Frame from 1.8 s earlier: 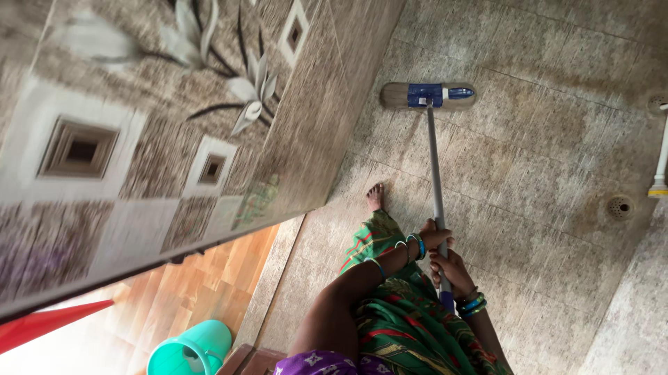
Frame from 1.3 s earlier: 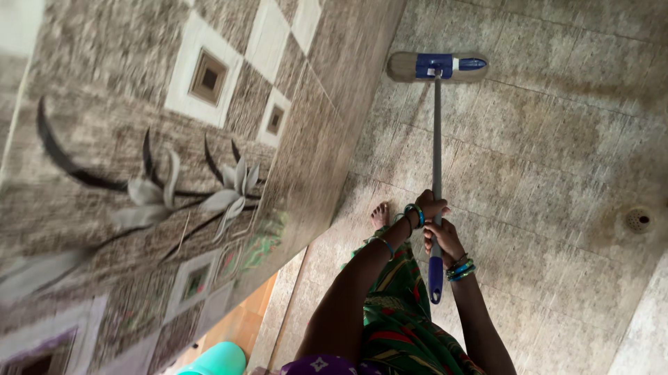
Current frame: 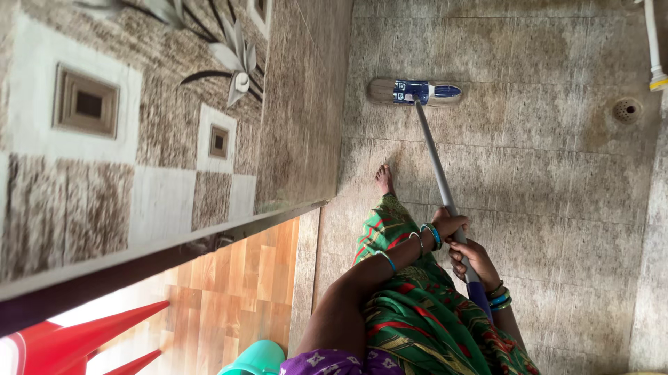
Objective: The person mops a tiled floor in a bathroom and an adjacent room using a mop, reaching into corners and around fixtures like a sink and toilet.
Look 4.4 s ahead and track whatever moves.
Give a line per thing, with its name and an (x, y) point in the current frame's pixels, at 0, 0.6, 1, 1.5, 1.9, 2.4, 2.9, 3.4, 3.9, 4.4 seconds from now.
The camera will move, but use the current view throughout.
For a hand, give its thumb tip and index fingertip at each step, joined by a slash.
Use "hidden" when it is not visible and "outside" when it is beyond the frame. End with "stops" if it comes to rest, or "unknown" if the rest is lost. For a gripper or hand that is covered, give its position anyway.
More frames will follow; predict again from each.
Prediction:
blue flat mop with grey handle: (434, 156) (432, 123) (432, 126) (439, 169) (438, 159) (475, 149) (586, 237) (488, 214) (455, 177) (449, 114)
left hand: (468, 219)/(462, 224) (455, 173)/(451, 180) (455, 181)/(447, 184) (473, 220)/(465, 224) (471, 217)/(469, 222) (485, 191)/(481, 194) (470, 213)/(467, 215) (432, 202)/(428, 203) (473, 193)/(466, 193) (493, 136)/(495, 148)
right hand: (456, 242)/(448, 243) (438, 195)/(434, 196) (439, 205)/(435, 207) (457, 245)/(455, 252) (454, 245)/(452, 250) (476, 219)/(480, 226) (500, 258)/(501, 267) (452, 263)/(457, 269) (483, 260)/(487, 265) (477, 175)/(481, 182)

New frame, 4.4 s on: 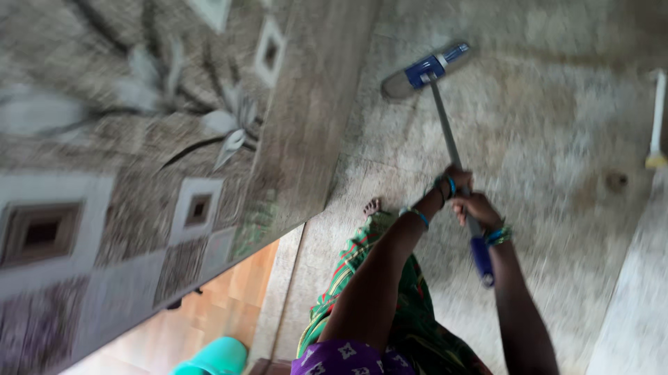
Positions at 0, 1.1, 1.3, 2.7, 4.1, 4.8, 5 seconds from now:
blue flat mop with grey handle: (448, 135) (435, 211) (443, 183) (440, 226) (460, 203) (479, 220) (501, 182)
left hand: (478, 169)/(476, 180) (450, 267)/(446, 270) (457, 232)/(453, 235) (447, 289)/(437, 282) (455, 266)/(446, 255) (468, 283)/(460, 269) (495, 232)/(489, 233)
right hand: (452, 197)/(454, 205) (432, 283)/(429, 287) (435, 247)/(436, 254) (428, 309)/(426, 309) (439, 283)/(434, 285) (450, 293)/(447, 297) (468, 237)/(465, 242)

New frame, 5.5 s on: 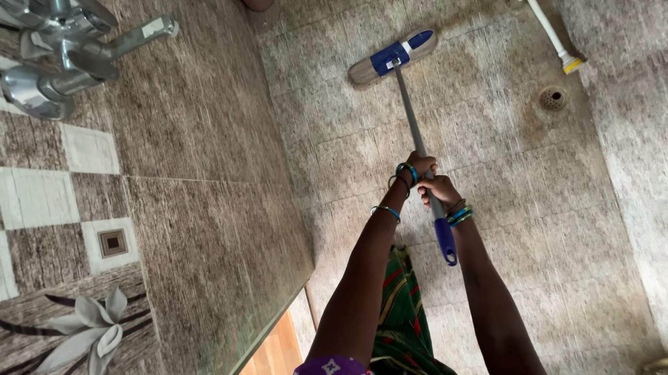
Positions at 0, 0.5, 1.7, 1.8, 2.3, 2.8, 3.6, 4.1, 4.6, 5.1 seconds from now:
blue flat mop with grey handle: (411, 119) (434, 191) (425, 201) (426, 199) (443, 261) (462, 289) (472, 198) (462, 247) (462, 286) (463, 246)
left hand: (439, 158)/(437, 164) (463, 252)/(444, 238) (449, 257)/(445, 263) (448, 253)/(444, 259) (468, 321)/(458, 319) outside (478, 262)/(468, 260) (482, 317)/(463, 308) (483, 374)/(470, 366) (477, 326)/(460, 306)
right hand: (417, 182)/(419, 187) (444, 276)/(447, 283) (429, 282)/(430, 290) (426, 278)/(426, 284) (448, 357)/(446, 362) outside (455, 285)/(453, 286) (456, 349)/(453, 349) outside (452, 352)/(449, 351)

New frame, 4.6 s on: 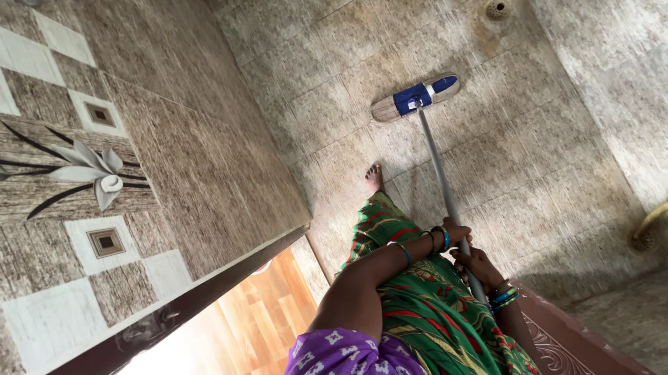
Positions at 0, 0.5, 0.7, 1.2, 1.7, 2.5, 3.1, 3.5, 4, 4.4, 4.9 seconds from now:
blue flat mop with grey handle: (436, 164) (430, 134) (419, 115) (426, 124) (461, 189) (482, 131) (485, 124) (485, 175) (489, 179) (499, 153) (500, 129)
left hand: (473, 229)/(463, 230) (459, 194)/(444, 188) (444, 173)/(435, 172) (450, 178)/(438, 176) (479, 261)/(460, 252) (480, 193)/(468, 186) (480, 185)/(474, 188) (496, 241)/(483, 236) (496, 250)/(482, 244) (503, 218)/(495, 218) (498, 186)/(489, 184)
right hand: (453, 253)/(453, 255) (442, 217)/(440, 220) (425, 193)/(425, 197) (435, 200)/(436, 203) (464, 285)/(457, 280) (457, 204)/(453, 206) (457, 197)/(454, 198) (475, 259)/(469, 257) (474, 265)/(468, 265) (475, 231)/(473, 234) (473, 200)/(471, 203)

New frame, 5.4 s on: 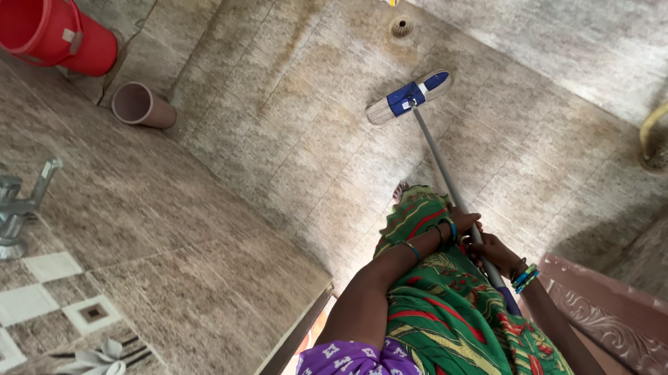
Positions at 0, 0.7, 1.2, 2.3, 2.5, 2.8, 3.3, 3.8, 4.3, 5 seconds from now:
blue flat mop with grey handle: (438, 159) (436, 146) (426, 90) (439, 159) (444, 162) (445, 147) (443, 123) (456, 160) (467, 175) (466, 163)
left hand: (486, 211)/(485, 219) (480, 202)/(473, 205) (464, 139)/(459, 142) (497, 218)/(490, 221) (502, 224)/(491, 222) (497, 205)/(486, 206) (474, 179)/(466, 182) (500, 224)/(491, 225) (508, 247)/(490, 240) (482, 235)/(467, 229)
right hand: (466, 244)/(463, 244) (466, 234)/(463, 232) (448, 169)/(448, 170) (480, 249)/(474, 250) (482, 255)/(476, 253) (481, 236)/(474, 232) (457, 204)/(456, 207) (482, 254)/(475, 250) (490, 276)/(483, 272) (461, 260)/(459, 257)

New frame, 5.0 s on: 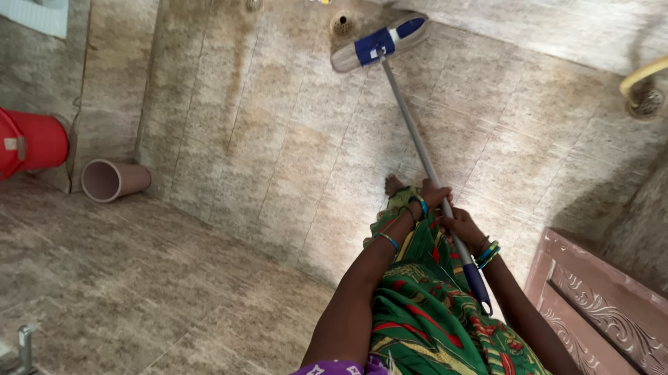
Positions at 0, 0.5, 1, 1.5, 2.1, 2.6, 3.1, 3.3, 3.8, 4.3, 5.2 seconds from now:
blue flat mop with grey handle: (411, 126) (432, 173) (456, 212) (459, 178) (450, 175) (460, 231) (459, 224) (465, 207) (470, 189) (452, 260) (478, 223)
left hand: (453, 188)/(439, 186) (480, 232)/(476, 235) (492, 289)/(485, 287) (476, 255)/(462, 250) (466, 248)/(457, 247) (478, 310)/(477, 312) (467, 303)/(464, 304) (468, 281)/(464, 278) (462, 262)/(451, 250) (453, 341)/(451, 342) (469, 297)/(458, 284)
right hand: (439, 219)/(437, 217) (459, 267)/(457, 267) (463, 315)/(457, 307) (449, 284)/(444, 276) (436, 272)/(432, 268) (444, 333)/(441, 330) (433, 321)/(431, 309) (432, 299)/(431, 291) (431, 281)/(429, 277) (417, 355)/(414, 345) (431, 311)/(431, 310)

